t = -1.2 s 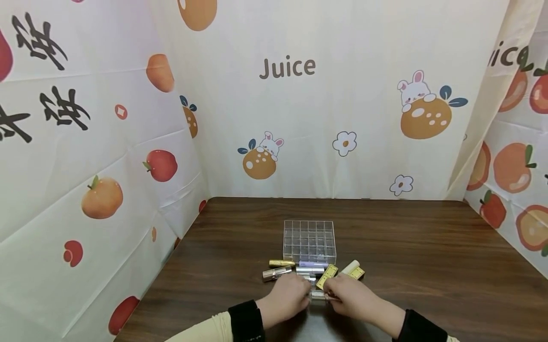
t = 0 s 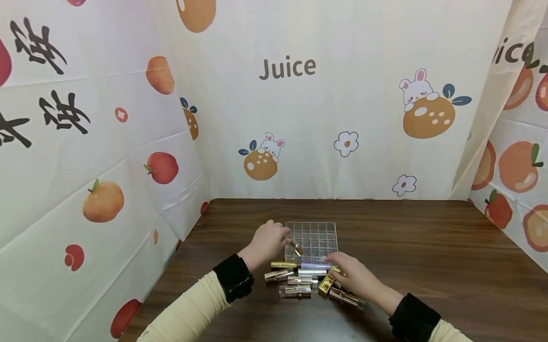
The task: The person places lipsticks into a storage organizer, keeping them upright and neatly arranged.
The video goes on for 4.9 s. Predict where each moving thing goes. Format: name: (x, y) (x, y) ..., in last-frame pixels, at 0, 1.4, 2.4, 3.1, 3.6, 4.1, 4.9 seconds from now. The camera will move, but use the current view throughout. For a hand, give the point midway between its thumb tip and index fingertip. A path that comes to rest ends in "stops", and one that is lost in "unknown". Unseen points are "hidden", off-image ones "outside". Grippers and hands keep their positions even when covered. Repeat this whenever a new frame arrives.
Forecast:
metallic lipstick with clear cap: (294, 244) hidden (289, 220) stops
metallic lipstick with clear cap: (346, 297) (346, 297) (344, 296) (344, 295) (339, 293) (322, 285) (307, 251)
right hand: (326, 271) (327, 268) (350, 305) (352, 304) (348, 304) (332, 294) (342, 277)

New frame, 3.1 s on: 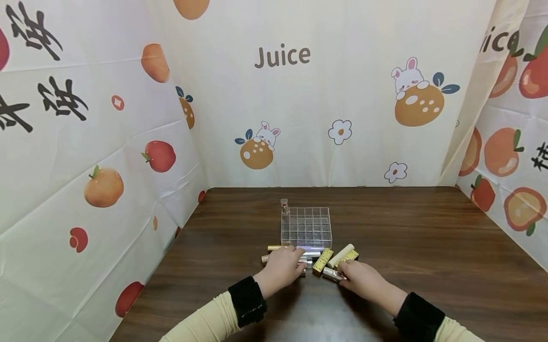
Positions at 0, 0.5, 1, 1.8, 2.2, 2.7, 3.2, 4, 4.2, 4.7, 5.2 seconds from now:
metallic lipstick with clear cap: (337, 276) (331, 273) (316, 266) (302, 235) (306, 235) (307, 238) (303, 212) (297, 208) (295, 207) stops
left hand: (304, 261) (306, 262) (310, 268) (294, 239) (297, 237) (298, 240) (278, 247) (258, 249) (257, 248) (268, 247) (282, 249)
right hand: (344, 283) (340, 283) (325, 274) (334, 258) (326, 243) (320, 245) (313, 214) unknown

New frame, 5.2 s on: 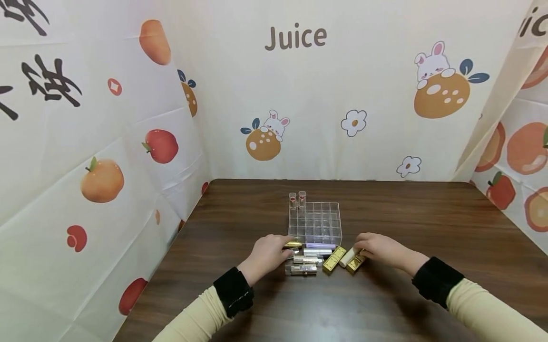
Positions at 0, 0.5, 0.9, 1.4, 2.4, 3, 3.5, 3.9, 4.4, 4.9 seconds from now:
cream lipstick tube: (349, 256) (349, 253) (348, 253) (349, 242) (318, 234) (317, 196) (309, 205) stops
square gold lipstick: (357, 261) (358, 257) (359, 257) (359, 257) (359, 257) (359, 257) (359, 257) (359, 257) (359, 256) (353, 249)
left hand: (293, 248) (294, 248) (293, 248) (300, 247) (307, 239) (291, 235) (281, 236) (280, 237) (297, 239) (307, 241)
right hand: (359, 256) (360, 246) (356, 248) (360, 238) (326, 232) (322, 189) (311, 193) (315, 195) (367, 252) (363, 252)

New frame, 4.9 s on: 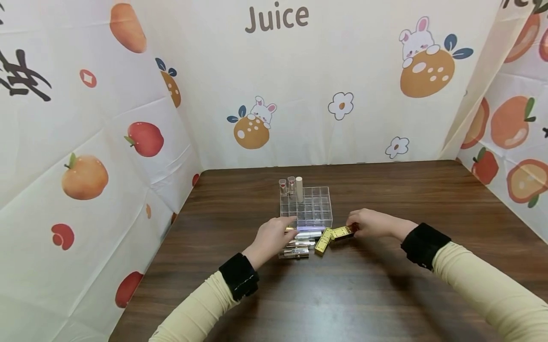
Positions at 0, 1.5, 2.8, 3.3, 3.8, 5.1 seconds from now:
square gold lipstick: (343, 233) (307, 229) (310, 219) (318, 192) (311, 188) (306, 190)
left hand: (298, 227) (302, 235) (305, 221) (313, 190) (315, 177) (309, 177)
right hand: (353, 235) (314, 228) (318, 220) (348, 222) (371, 226) (375, 234)

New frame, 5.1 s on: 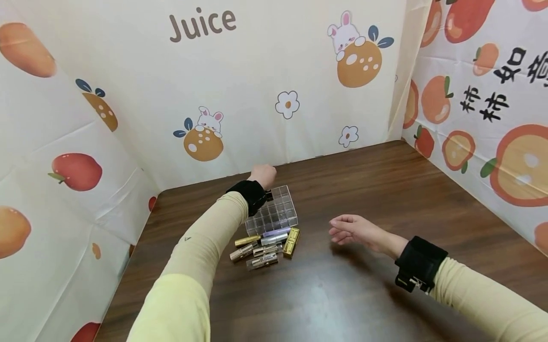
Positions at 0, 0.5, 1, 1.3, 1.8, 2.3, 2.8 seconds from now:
square gold lipstick: (291, 242) (291, 242) (291, 242) (291, 242) (288, 239) (280, 226) (263, 219)
left hand: (270, 179) (264, 181) (244, 202) (241, 213) (248, 227) (255, 230) (261, 225)
right hand: (331, 226) (327, 223) (315, 231) (305, 229) (293, 234) (288, 223) (274, 220)

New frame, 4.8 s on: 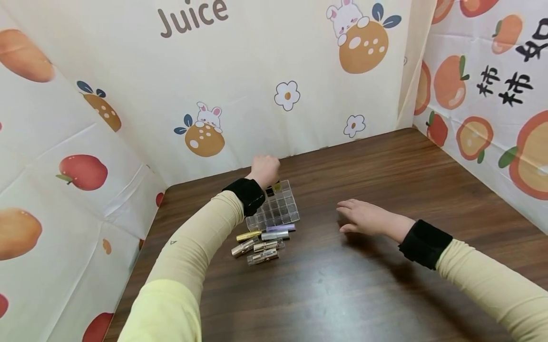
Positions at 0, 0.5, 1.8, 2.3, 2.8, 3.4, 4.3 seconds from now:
lavender lipstick tube: (281, 228) (281, 228) (281, 228) hidden hidden (258, 225) (258, 218)
left hand: (272, 171) (272, 175) (228, 199) (219, 228) (230, 228) (249, 233) (254, 227)
right hand: (340, 222) (341, 222) (305, 226) unknown

